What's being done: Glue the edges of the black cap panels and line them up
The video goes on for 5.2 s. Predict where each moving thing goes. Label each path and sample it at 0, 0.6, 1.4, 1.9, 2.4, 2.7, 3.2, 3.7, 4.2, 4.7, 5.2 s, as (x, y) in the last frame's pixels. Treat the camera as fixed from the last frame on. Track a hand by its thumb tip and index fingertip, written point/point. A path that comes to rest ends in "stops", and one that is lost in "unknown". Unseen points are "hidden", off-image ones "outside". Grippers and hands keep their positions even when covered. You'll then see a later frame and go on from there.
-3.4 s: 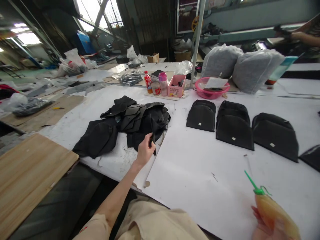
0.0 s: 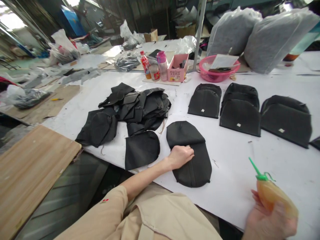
glue squeeze bottle with green nozzle: (274, 197) (272, 195) (270, 195) (267, 193) (243, 167) (240, 163) (239, 162) (240, 162) (239, 164) (240, 172) (240, 180)
left hand: (190, 151)/(189, 150) (187, 140)/(187, 141) (200, 144)/(198, 142) (207, 159)/(209, 146) (209, 162)/(211, 144) stops
right hand: (269, 199)/(281, 199) (276, 199)/(279, 201) (276, 199)/(278, 201) (272, 195)/(274, 197) (239, 169)/(255, 165) (235, 164)/(250, 159) (234, 162)/(247, 157) (235, 161)/(247, 157) (234, 164)/(247, 159) (235, 172)/(248, 167) (235, 180)/(249, 174)

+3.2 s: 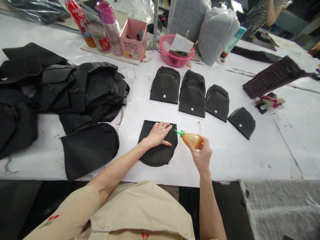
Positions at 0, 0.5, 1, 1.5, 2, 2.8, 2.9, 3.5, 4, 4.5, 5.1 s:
glue squeeze bottle with green nozzle: (191, 140) (192, 140) (191, 141) (192, 148) (192, 154) (192, 165) (192, 166) (190, 170) (189, 176) (189, 178) (187, 181)
left hand: (171, 144)/(172, 127) (171, 144)/(172, 127) (170, 144)/(171, 126) (170, 143)/(171, 127) (170, 143)/(171, 127) (170, 143)/(171, 126) (170, 143)/(171, 127) (165, 163)/(165, 160) (164, 161)/(165, 160) (164, 161)/(167, 159) (165, 160)/(164, 160)
right hand: (188, 141)/(197, 135) (189, 140)/(197, 135) (188, 143)/(196, 137) (189, 149)/(197, 143) (189, 155)/(198, 148) (189, 167)/(198, 159) (189, 169)/(198, 161) (188, 173)/(198, 165) (187, 178)/(197, 170) (186, 183)/(197, 174) (184, 185)/(194, 176)

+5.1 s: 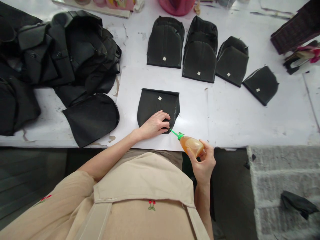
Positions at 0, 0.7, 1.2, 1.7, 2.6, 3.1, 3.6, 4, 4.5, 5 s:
glue squeeze bottle with green nozzle: (190, 146) (190, 145) (202, 147) (193, 145) (188, 147) (187, 148) (181, 149) (179, 149) (172, 147) (171, 147)
left hand: (168, 129)/(168, 129) (166, 129)/(167, 129) (176, 124)/(174, 122) (172, 125)/(174, 123) (172, 124)/(175, 122) (161, 128)/(167, 122) (160, 127)/(166, 121) (155, 127)/(159, 122) stops
right hand: (188, 149)/(199, 142) (189, 149)/(198, 140) (200, 151)/(211, 146) (190, 149)/(202, 143) (185, 151)/(197, 145) (183, 152)/(195, 146) (177, 154)/(190, 146) (175, 153)/(187, 145) (168, 153)/(179, 143) (167, 151)/(178, 143)

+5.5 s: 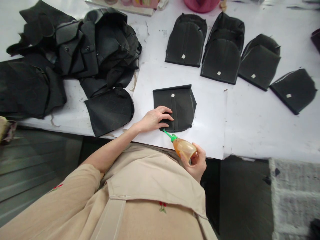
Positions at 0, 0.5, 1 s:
glue squeeze bottle with green nozzle: (184, 149) (196, 151) (229, 159)
left hand: (168, 125)/(173, 122) (163, 124)/(171, 122) (187, 126)/(185, 120)
right hand: (180, 153)/(192, 145) (199, 151)/(195, 146) (233, 162)/(228, 155)

